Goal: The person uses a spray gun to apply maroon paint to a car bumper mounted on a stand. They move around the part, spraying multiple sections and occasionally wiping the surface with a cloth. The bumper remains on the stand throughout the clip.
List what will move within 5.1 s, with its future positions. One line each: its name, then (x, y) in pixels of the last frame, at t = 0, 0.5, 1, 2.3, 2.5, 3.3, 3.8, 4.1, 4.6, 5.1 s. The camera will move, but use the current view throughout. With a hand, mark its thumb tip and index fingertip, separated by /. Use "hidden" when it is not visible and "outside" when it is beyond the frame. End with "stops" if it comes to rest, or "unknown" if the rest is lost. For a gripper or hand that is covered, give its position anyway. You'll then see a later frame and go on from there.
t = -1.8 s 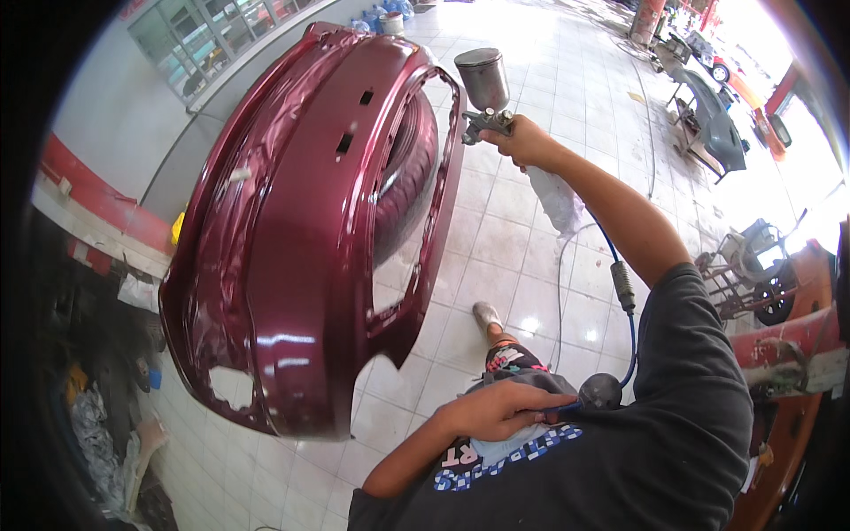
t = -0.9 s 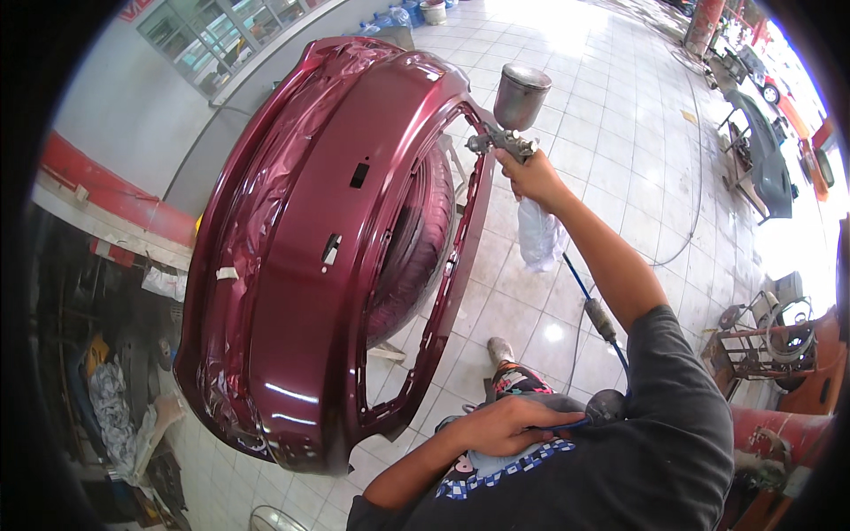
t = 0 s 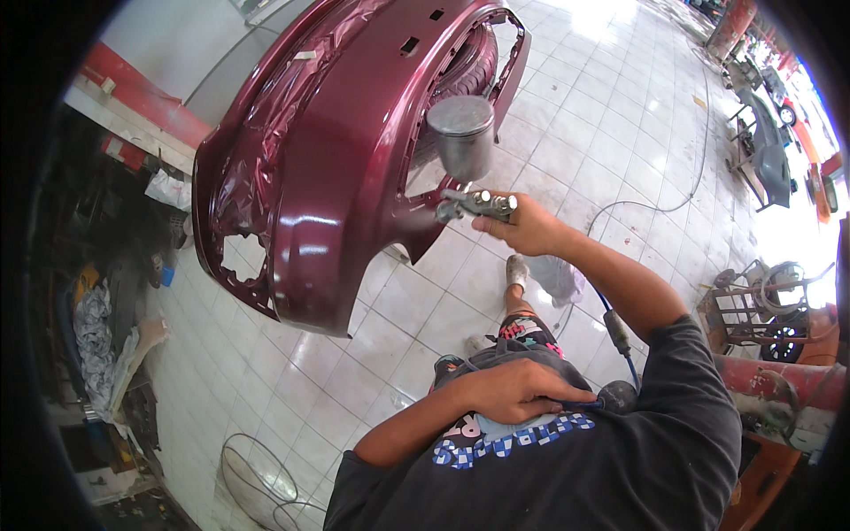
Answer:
metal spray gun with paint cup and white rag: (474, 196) (506, 185) (416, 351) (495, 95) (470, 113) (499, 46) outside outside outside (410, 103)
blue air hose with ball filter: (616, 397) (616, 416) (565, 450) (530, 457) (555, 447) (623, 293) (635, 110) (619, 83) (660, 190) (642, 393)
left hand: (555, 411)/(596, 396) (559, 429)/(596, 414) (517, 456)/(552, 443) (471, 479)/(507, 467) (495, 469)/(532, 450) (563, 320)/(599, 293) (612, 140)/(622, 118) (608, 117)/(611, 97) (609, 245)/(638, 206) (573, 420)/(620, 392)
right hand: (473, 225)/(473, 208) (511, 232)/(508, 182) (440, 370)/(417, 342) (476, 129)/(490, 102) (452, 149)/(466, 118) (493, 64)/(497, 71) outside/(543, 5) outside outside/(518, 6) (405, 128)/(434, 145)

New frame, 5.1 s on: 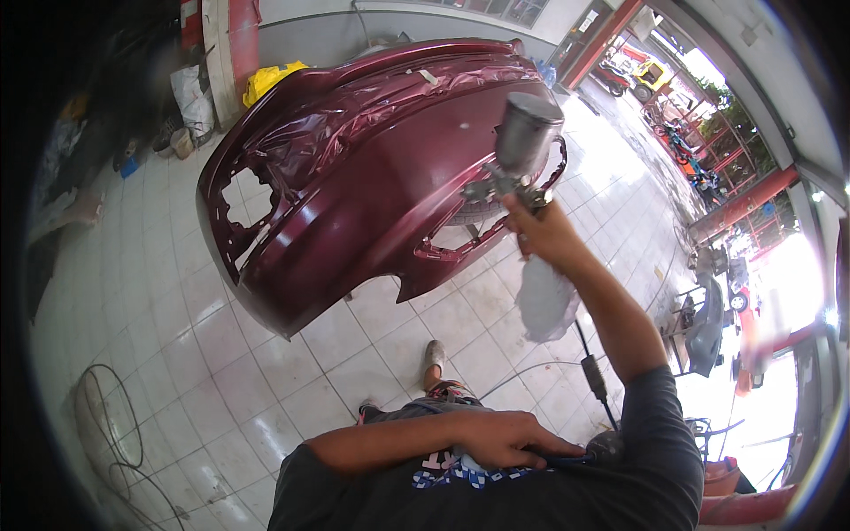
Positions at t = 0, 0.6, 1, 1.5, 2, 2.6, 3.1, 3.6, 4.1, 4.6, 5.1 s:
metal spray gun with paint cup and white rag: (515, 179) (518, 143) (586, 108) (589, 102) (585, 96) (550, 100) (385, 175) (551, 93) (592, 89) (589, 96) (577, 76)
blue air hose with ball filter: (604, 447) (608, 407) (639, 287) (623, 201) (634, 223) (637, 378) (600, 439) (625, 347) (645, 219) (622, 176) (650, 227)
left hand: (541, 467)/(586, 447) (542, 431)/(589, 410) (597, 315)/(626, 290) (609, 234)/(615, 208) (609, 261)/(621, 236) (568, 418)/(615, 386) (530, 463)/(585, 447) (560, 382)/(605, 354) (616, 247)/(631, 232) (616, 210)/(617, 187) (619, 269)/(637, 241)
right hand: (502, 195)/(508, 218) (510, 156)/(522, 181) (581, 114)/(587, 130) (580, 104)/(582, 113) (577, 101)/(577, 110) (551, 105)/(559, 123) (386, 194)/(406, 220) (546, 100)/(552, 118) (587, 92)/(591, 103) (578, 98)/(584, 100) (571, 80)/(573, 89)

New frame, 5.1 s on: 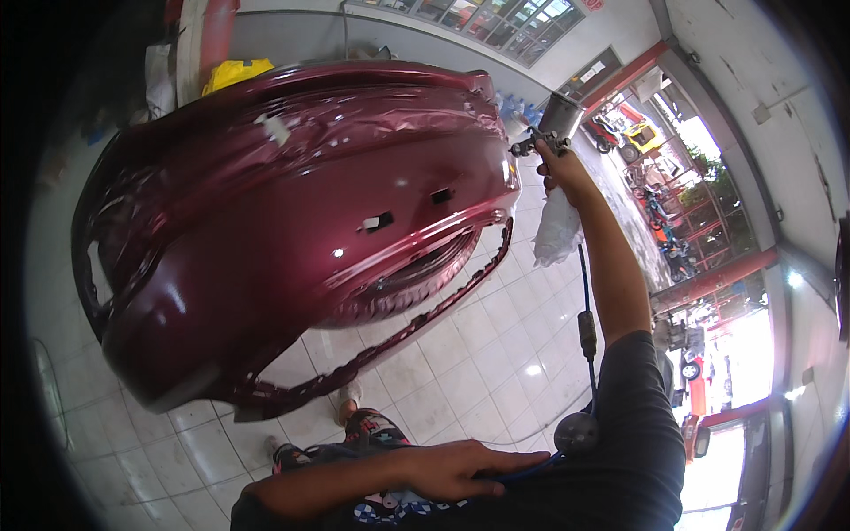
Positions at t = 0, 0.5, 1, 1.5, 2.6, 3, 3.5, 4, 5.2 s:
metal spray gun with paint cup and white rag: (547, 138) (334, 146) (102, 247) (479, 116) (542, 137) (534, 104) (329, 88) (164, 130) (549, 131)
blue air hose with ball filter: (576, 434) outside outside (548, 506) (573, 299) (590, 368) (561, 529) outside (609, 298)
left hand: (498, 491)/(546, 451) outside outside outside/(514, 514) (541, 356)/(552, 319) (524, 429)/(557, 388) outside outside (583, 325)/(595, 306)
right hand: (536, 143)/(538, 156) (324, 166)/(370, 191) (104, 270)/(148, 274) (469, 124)/(485, 146) (532, 140)/(533, 149) (522, 113)/(527, 130) (314, 116)/(356, 137) (148, 145)/(186, 164) (541, 133)/(541, 144)

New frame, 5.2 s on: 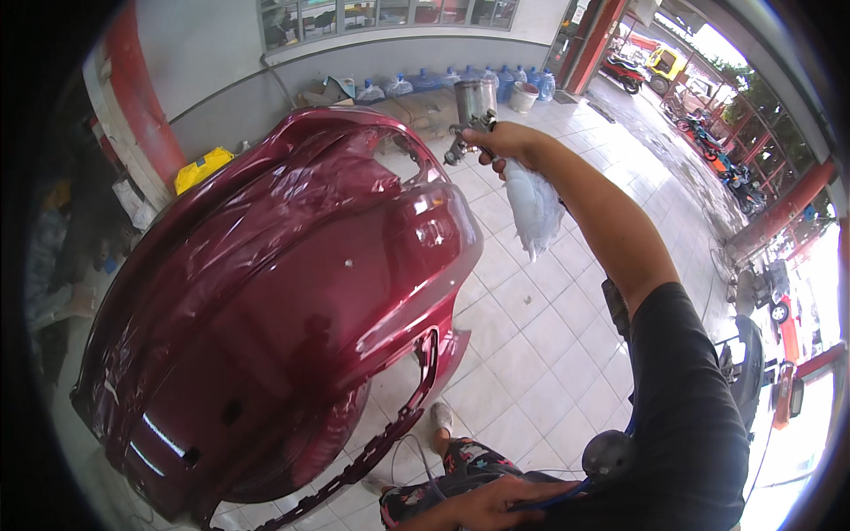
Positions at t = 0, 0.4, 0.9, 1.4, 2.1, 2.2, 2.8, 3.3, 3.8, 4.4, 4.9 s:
metal spray gun with paint cup and white rag: (475, 123) (514, 135) (491, 144) (297, 506) hidden hidden outside outside outside outside outside
blue air hose with ball filter: (608, 455) (596, 403) (603, 499) outside hidden hidden hidden hidden outside outside outside
left hand: (537, 517)/(570, 481) (544, 473)/(565, 434) outside/(565, 512) unknown
right hand: (460, 135)/(472, 151) (495, 146)/(502, 153) (507, 163)/(501, 174) outside/(332, 496) unknown

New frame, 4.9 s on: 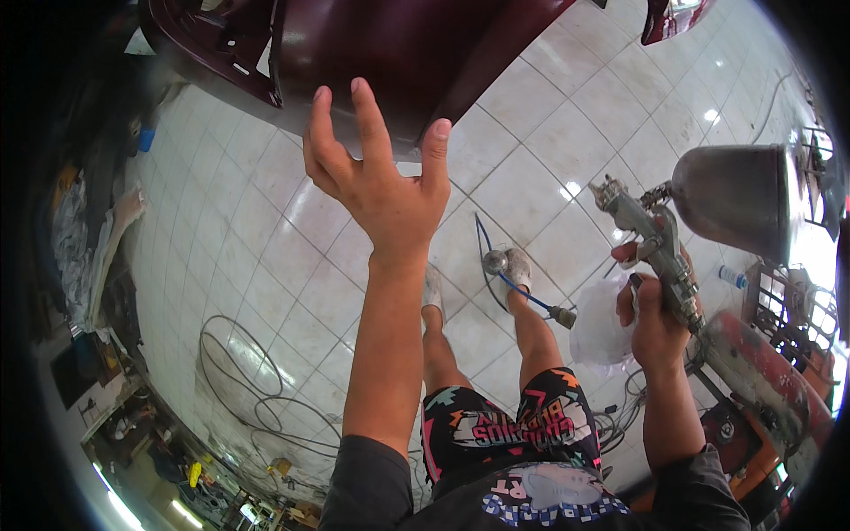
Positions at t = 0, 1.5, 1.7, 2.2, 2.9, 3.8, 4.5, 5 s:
metal spray gun with paint cup and white rag: (664, 232) (626, 239) (623, 244) (617, 244) (615, 244) (647, 219) (599, 243) (648, 211)
blue air hose with ball filter: (495, 263) (495, 263) (495, 263) (495, 263) (495, 263) (511, 276) (481, 293) (520, 327)
left hand: (444, 122)/(368, 82) (388, 78)/(384, 81) (386, 90)/(385, 94) (389, 87)/(387, 82) (390, 103)/(390, 104) (556, 327)/(560, 316) (544, 315)/(546, 297) (512, 337)/(511, 330)
right hand: (645, 275)/(655, 221) (614, 281)/(621, 240) (609, 287)/(618, 246) (598, 289)/(612, 248) (600, 291)/(611, 250) (630, 262)/(635, 218) (582, 281)/(596, 237) (599, 235)/(641, 199)

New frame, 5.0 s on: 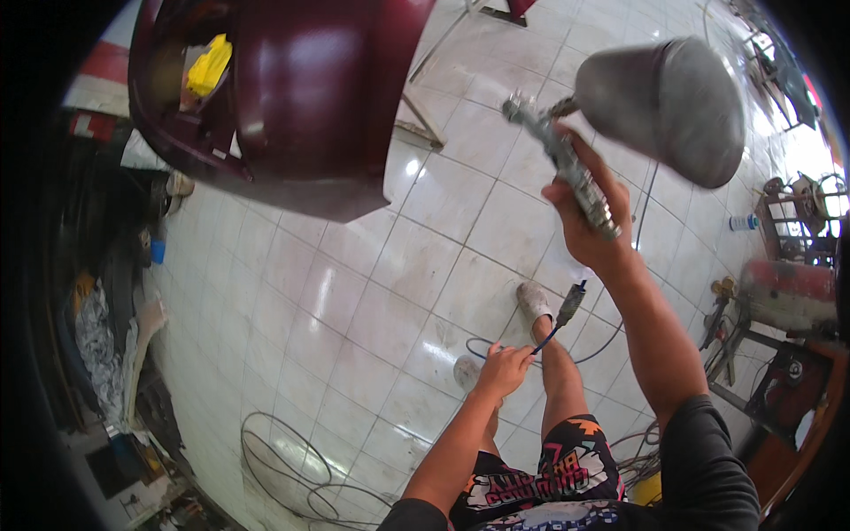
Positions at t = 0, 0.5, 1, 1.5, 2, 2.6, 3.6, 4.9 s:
metal spray gun with paint cup and white rag: (574, 146) (460, 254) outside (493, 155) (413, 271) hidden (379, 295) (376, 323)
blue air hose with ball filter: (538, 348) (532, 374) (566, 378) (513, 378) (491, 415) (537, 387) (414, 442) (357, 463)
left hand: (532, 360)/(530, 354) (524, 390)/(514, 385) (510, 426)/(504, 417) (443, 422)/(443, 419) (432, 443)/(427, 442) (418, 443)/(418, 433) (363, 449)/(362, 442) (324, 463)/(328, 456)
right hand: (541, 194)/(558, 137) (464, 295)/(454, 245) outside (477, 220)/(475, 143) (402, 307)/(410, 262) unknown

